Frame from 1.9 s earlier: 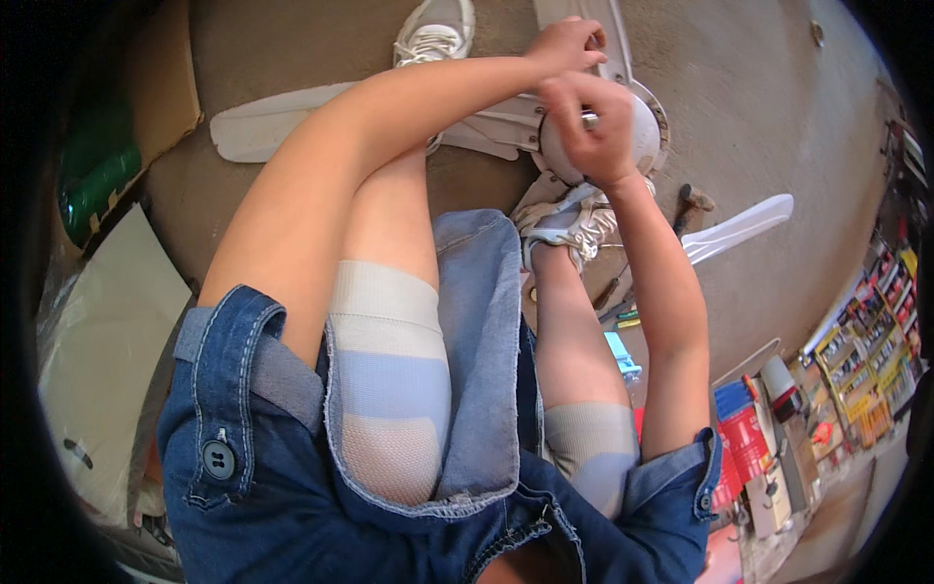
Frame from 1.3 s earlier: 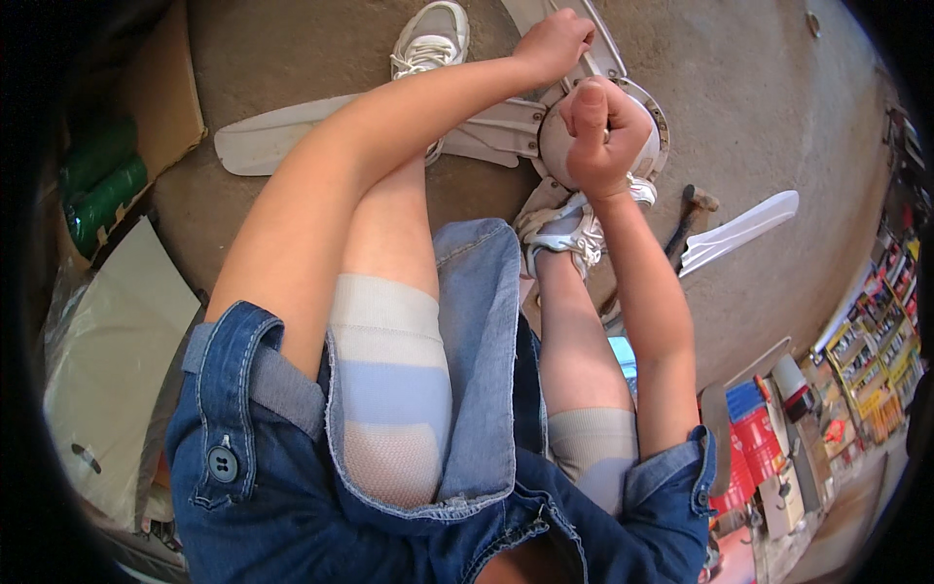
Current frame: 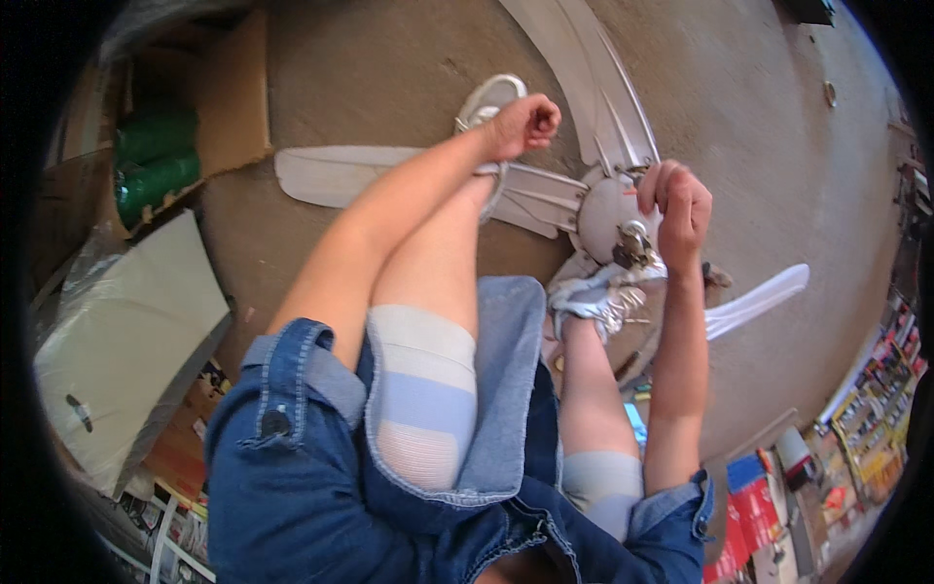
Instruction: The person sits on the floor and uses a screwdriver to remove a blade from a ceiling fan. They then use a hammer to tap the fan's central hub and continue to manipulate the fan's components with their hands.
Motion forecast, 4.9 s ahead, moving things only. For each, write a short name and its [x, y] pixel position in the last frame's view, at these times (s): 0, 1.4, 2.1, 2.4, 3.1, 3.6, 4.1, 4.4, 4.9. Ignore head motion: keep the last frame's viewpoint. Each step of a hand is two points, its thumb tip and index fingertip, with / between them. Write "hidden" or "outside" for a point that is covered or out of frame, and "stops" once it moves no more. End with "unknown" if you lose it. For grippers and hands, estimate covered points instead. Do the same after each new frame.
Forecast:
left hand: [553, 110]/[547, 124] [581, 150]/[587, 149] [590, 164]/[596, 151] [602, 159]/[611, 144] [598, 167]/[602, 155] [601, 169]/[602, 160] [595, 174]/[595, 166] [608, 168]/[612, 156] [600, 166]/[611, 147]
right hand: [687, 176]/[668, 206] [530, 204]/[560, 215] [601, 120]/[599, 143] [577, 97]/[579, 116] [575, 138]/[576, 155] [572, 152]/[574, 167] [630, 131]/[628, 151] [591, 132]/[598, 139] [618, 113]/[614, 126]

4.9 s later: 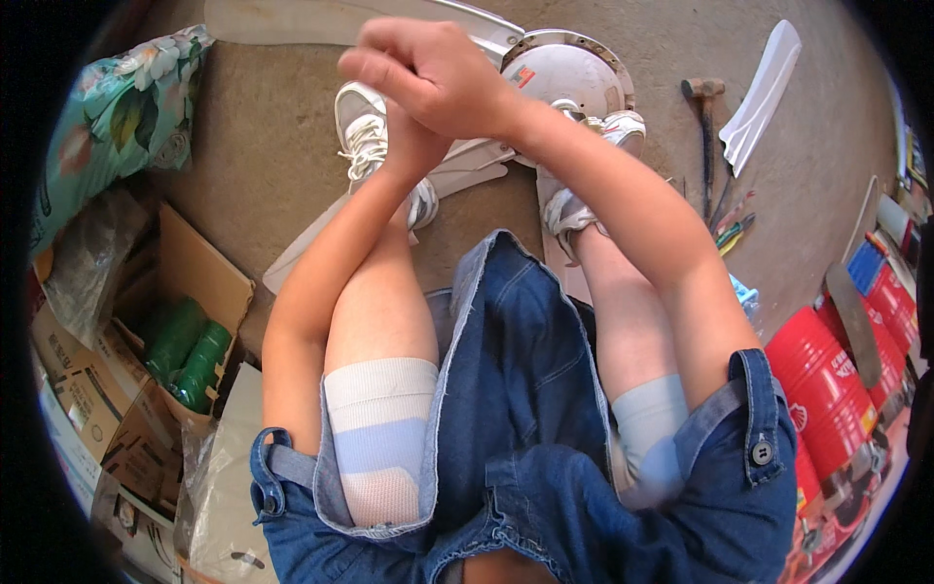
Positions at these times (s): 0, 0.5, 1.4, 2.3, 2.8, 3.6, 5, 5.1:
long screwdriver with dark handle: hidden hidden [475, 59] [490, 50] [496, 47] [496, 55] [629, 117] [615, 103]
left hand: [459, 90]/[452, 65] [477, 82]/[466, 69] [519, 67]/[505, 48] [507, 70]/[496, 40] [505, 71]/[502, 58] [499, 74]/[500, 62] [506, 67]/[494, 57] [504, 48]/[500, 44]
right hand: [351, 69]/[385, 69] [375, 67]/[398, 52] [456, 71]/[456, 43] [473, 51]/[454, 31] [457, 52]/[430, 43] [467, 70]/[459, 49] [652, 154]/[642, 151] [632, 155]/[624, 143]

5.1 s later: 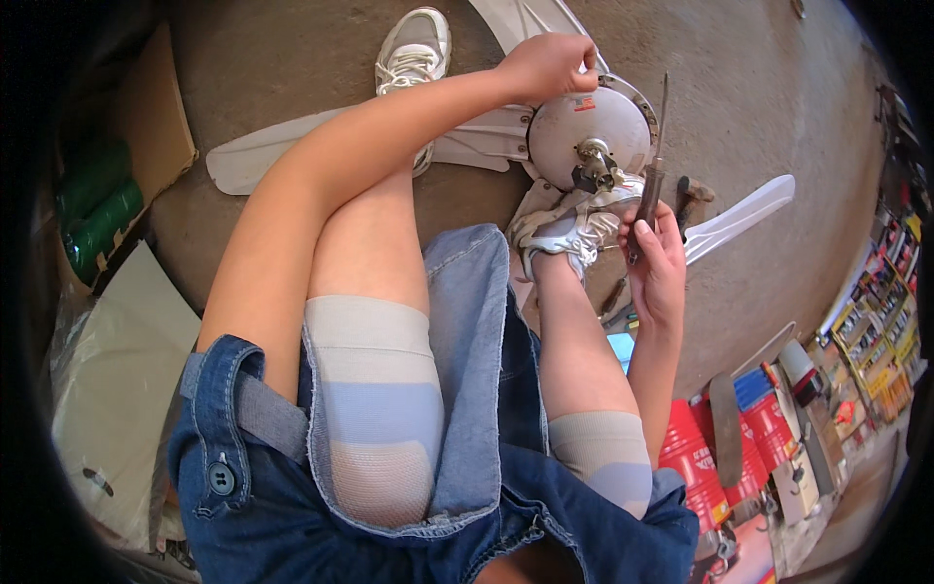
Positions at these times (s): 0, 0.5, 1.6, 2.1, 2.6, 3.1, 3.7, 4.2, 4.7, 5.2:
long screwdriver with dark handle: [655, 172] [662, 165] [654, 160] [624, 52] [617, 24] [764, 297] [695, 287] [658, 290] [621, 461] [595, 483]
white fan blade: [525, 18] [525, 18] [525, 18] [512, 2] outside [808, 256] [752, 254] [747, 236] stops
left hand: [588, 74]/[584, 68] [592, 76]/[591, 65] [597, 62]/[593, 58] [460, 33]/[467, 38] [450, 40]/[458, 41] [351, 63]/[350, 66] [215, 129]/[223, 115] [197, 114]/[206, 95] outside [609, 532]/[637, 509]
right hand: [647, 218]/[641, 205] [651, 208]/[652, 192] [642, 194]/[641, 194] [612, 60]/[621, 71] [588, 44]/[592, 56] [733, 288]/[727, 290] [695, 274]/[688, 276] [655, 280]/[643, 279] [621, 456]/[636, 446] [612, 477]/[637, 470]

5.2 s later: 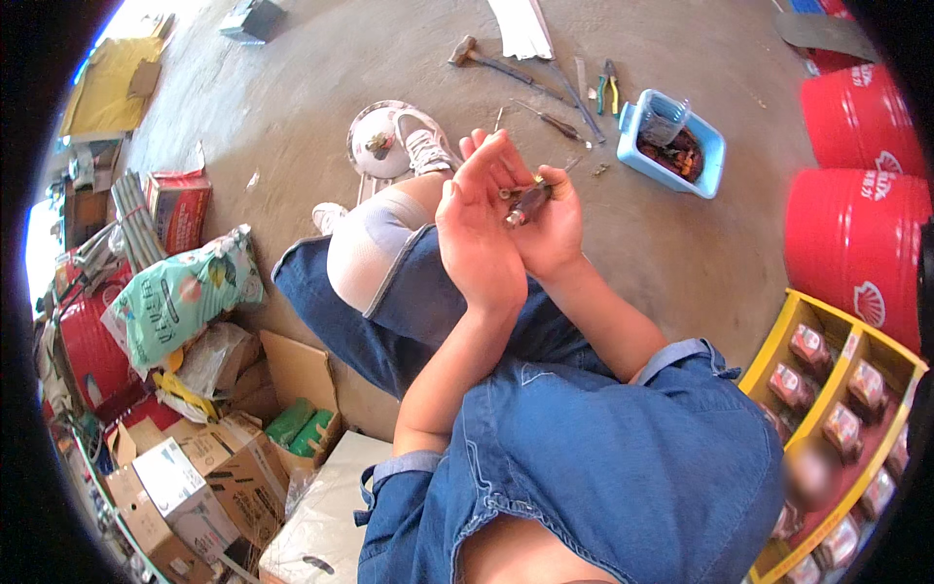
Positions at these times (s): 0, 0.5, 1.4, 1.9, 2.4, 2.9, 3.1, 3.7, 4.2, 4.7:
long screwdriver with dark handle: [543, 190] [608, 214] [635, 217] [550, 166] [400, 103] [272, 173] [358, 199] [389, 199] stops
left hand: [449, 188]/[490, 141] [300, 172]/[312, 146] [315, 176]/[326, 161] [373, 132]/[390, 125] [372, 127]/[388, 124] [176, 187]/[187, 168] [277, 119]/[292, 115] [412, 129]/[414, 127] [429, 131]/[430, 129] [433, 129]/[435, 130]
right hand: [549, 165]/[496, 138] [603, 198]/[594, 198] [626, 204]/[612, 204] [558, 208]/[565, 219] [410, 107]/[418, 116] [277, 183]/[284, 189] [355, 197]/[354, 204] [386, 195]/[377, 199] stops

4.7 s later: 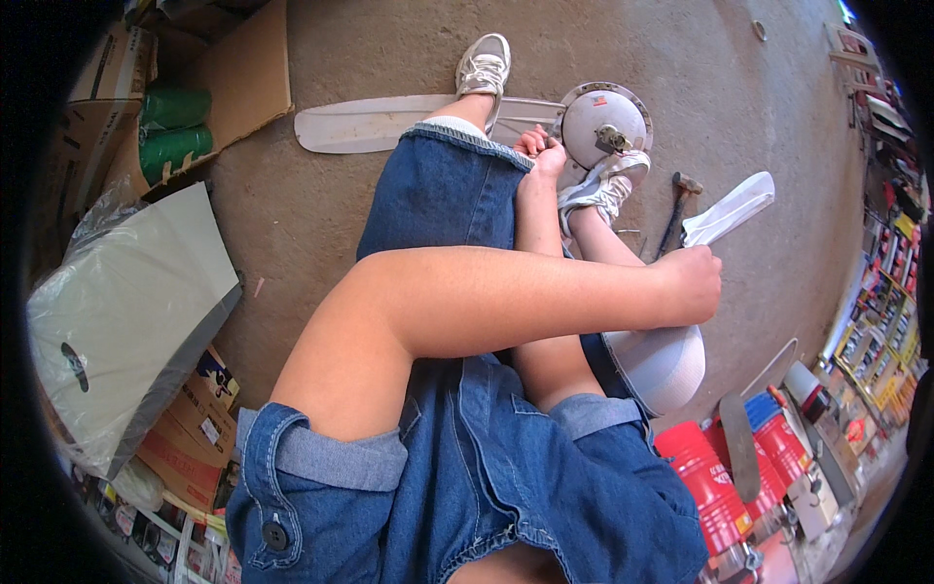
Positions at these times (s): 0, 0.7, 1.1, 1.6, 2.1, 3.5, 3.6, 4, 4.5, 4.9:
long screwdriver with dark handle: [547, 139] [542, 114] [535, 108] [527, 101] [518, 93] [533, 107] [530, 107] [539, 110] [540, 102] [521, 110]
left hand: [684, 302]/[680, 295] [661, 200]/[659, 193] [554, 112]/[551, 100] [545, 108]/[529, 102] [527, 85]/[515, 99] [538, 115]/[531, 105] [540, 103]/[519, 103] [547, 122]/[543, 108] [539, 118]/[508, 113] [525, 124]/[519, 105]
right hand: [548, 135]/[543, 128] [551, 109]/[556, 106] [540, 92]/[546, 77] [550, 107]/[548, 83] [519, 94]/[513, 93] [536, 105]/[528, 86] [537, 108]/[532, 87] [539, 104]/[527, 91] [544, 111]/[544, 92] [529, 101]/[513, 87]

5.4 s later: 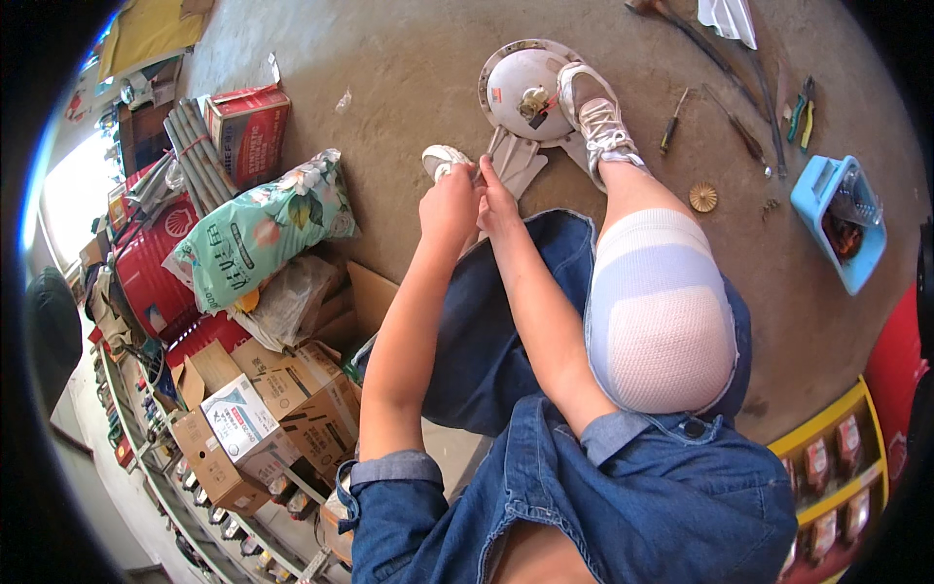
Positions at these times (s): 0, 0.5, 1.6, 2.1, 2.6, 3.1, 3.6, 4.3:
long screwdriver with dark handle: [479, 177] [484, 176] [482, 160] [474, 162] [482, 169] [473, 168] [482, 171] [482, 202]
left hand: [477, 184]/[458, 178] [478, 170]/[487, 191] [475, 163]/[471, 181] [475, 170]/[464, 183] [485, 172]/[462, 182] [478, 174]/[459, 181] [486, 177]/[464, 180] [484, 162]/[468, 157]
right hand: [487, 156]/[464, 162] [496, 162]/[473, 162] [489, 151]/[465, 150] [482, 154]/[463, 157] [482, 152]/[467, 161] [482, 151]/[465, 158] [480, 152]/[462, 164] [482, 168]/[475, 179]

